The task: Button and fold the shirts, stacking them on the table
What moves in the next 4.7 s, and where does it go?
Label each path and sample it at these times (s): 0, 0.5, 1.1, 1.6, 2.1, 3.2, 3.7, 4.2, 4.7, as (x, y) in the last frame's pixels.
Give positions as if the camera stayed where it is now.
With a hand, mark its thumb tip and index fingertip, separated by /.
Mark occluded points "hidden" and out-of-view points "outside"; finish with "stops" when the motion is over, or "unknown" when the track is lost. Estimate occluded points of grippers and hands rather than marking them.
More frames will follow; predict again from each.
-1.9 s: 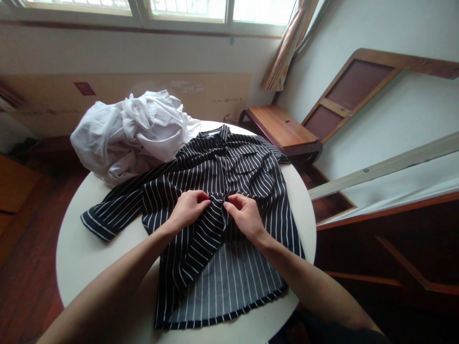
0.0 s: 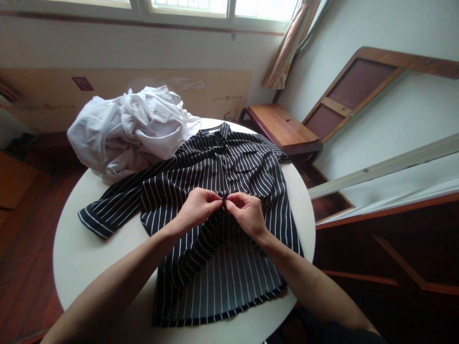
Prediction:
black striped shirt: (221, 214) (220, 214) (221, 213) (220, 215) (220, 205) (226, 202) (221, 198) (226, 195) (224, 203)
left hand: (221, 203)/(224, 207) (224, 197)/(224, 206) (220, 244)/(217, 229) (196, 274)/(196, 282) (195, 275)/(198, 266) (206, 138)/(202, 138) (203, 111)/(205, 117) (210, 114)/(209, 114) (222, 158)/(216, 146)
right hand: (227, 201)/(224, 201) (228, 203)/(225, 204) (237, 237)/(235, 220) (294, 271)/(296, 275) (269, 263)/(259, 257) (233, 127)/(236, 127) (229, 127)/(232, 130) (244, 103)/(249, 109) (230, 148)/(236, 139)

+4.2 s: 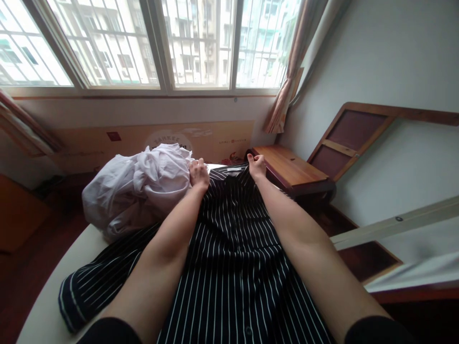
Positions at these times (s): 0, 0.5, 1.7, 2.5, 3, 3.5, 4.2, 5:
black striped shirt: (233, 256) (231, 267) (228, 284) (224, 280) (224, 286) (224, 291) (229, 281) (228, 282)
left hand: (215, 169)/(214, 167) (227, 210)/(221, 196) (41, 225)/(40, 219) (75, 245)/(75, 224) (74, 195)/(61, 184) outside/(246, 336) (180, 204)/(180, 203) (187, 243)/(192, 223)
right hand: (246, 157)/(251, 161) (236, 198)/(241, 187) (170, 313)/(166, 270) (164, 195)/(157, 196) (168, 231)/(168, 216) (182, 217)/(182, 203) (195, 324)/(198, 267) outside/(182, 288)

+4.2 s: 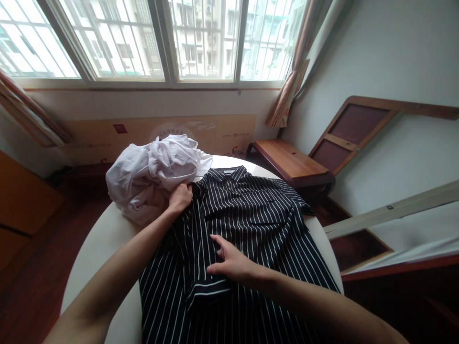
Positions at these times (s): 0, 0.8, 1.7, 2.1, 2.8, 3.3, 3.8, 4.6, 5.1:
left hand: (191, 186)/(190, 186) (198, 218)/(202, 202) (199, 326)/(215, 274) (129, 161)/(129, 163) unknown
right hand: (208, 270)/(208, 235) (202, 286)/(196, 247) (208, 189)/(212, 179) (212, 181)/(212, 181) (178, 215)/(184, 197) (198, 204)/(194, 190) (175, 219)/(173, 205) (266, 177)/(267, 175) (318, 194)/(308, 194)

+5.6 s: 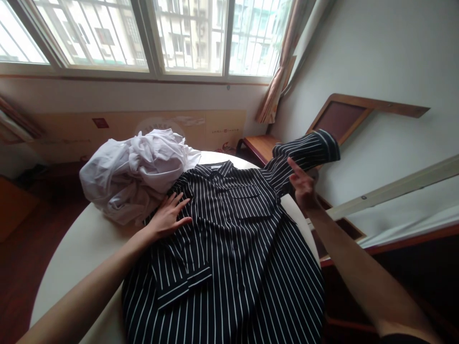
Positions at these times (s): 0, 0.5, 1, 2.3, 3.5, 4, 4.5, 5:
black striped shirt: (222, 243) (223, 247) (223, 244) (227, 237) (228, 239) (233, 236) stops
left hand: (192, 219)/(190, 201) (228, 229)/(224, 205) (226, 193)/(232, 191) (247, 255)/(251, 224) (252, 211)/(256, 212) (260, 187)/(261, 186) (256, 249)/(264, 229) (251, 230)/(252, 213)
right hand: (289, 177)/(286, 163) (268, 218)/(263, 217) unknown

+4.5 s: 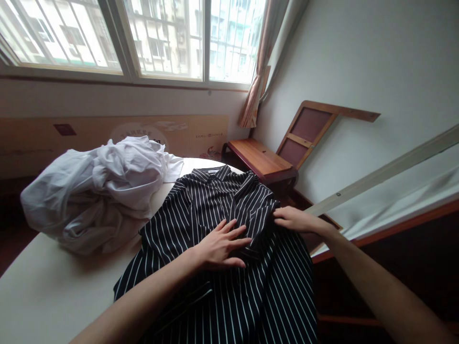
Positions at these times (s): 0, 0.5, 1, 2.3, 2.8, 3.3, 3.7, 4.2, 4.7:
black striped shirt: (219, 250) (218, 247) (218, 257) (221, 259) (229, 258) (228, 268) (228, 270) (221, 253) (224, 260)
left hand: (245, 264)/(252, 239) (239, 242)/(239, 222) (192, 211)/(192, 204) (170, 197)/(174, 193) (199, 200)/(198, 188) (190, 294)/(205, 255) outside outside outside

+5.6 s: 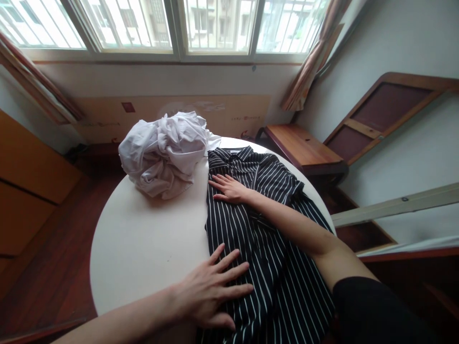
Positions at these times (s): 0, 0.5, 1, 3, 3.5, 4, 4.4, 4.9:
black striped shirt: (255, 227) (257, 230) (256, 226) (244, 223) (233, 221) (235, 225) (237, 230) (235, 219)
left hand: (237, 339)/(255, 295) outside/(260, 342) (241, 206)/(244, 188) (295, 183)/(292, 174) (245, 160)/(248, 162) (246, 184)/(250, 172) (239, 307)/(264, 270) (238, 308)/(268, 290)
right hand: (213, 197)/(208, 181) (210, 186)/(207, 175) (288, 205)/(292, 190) (316, 319)/(292, 277) unknown

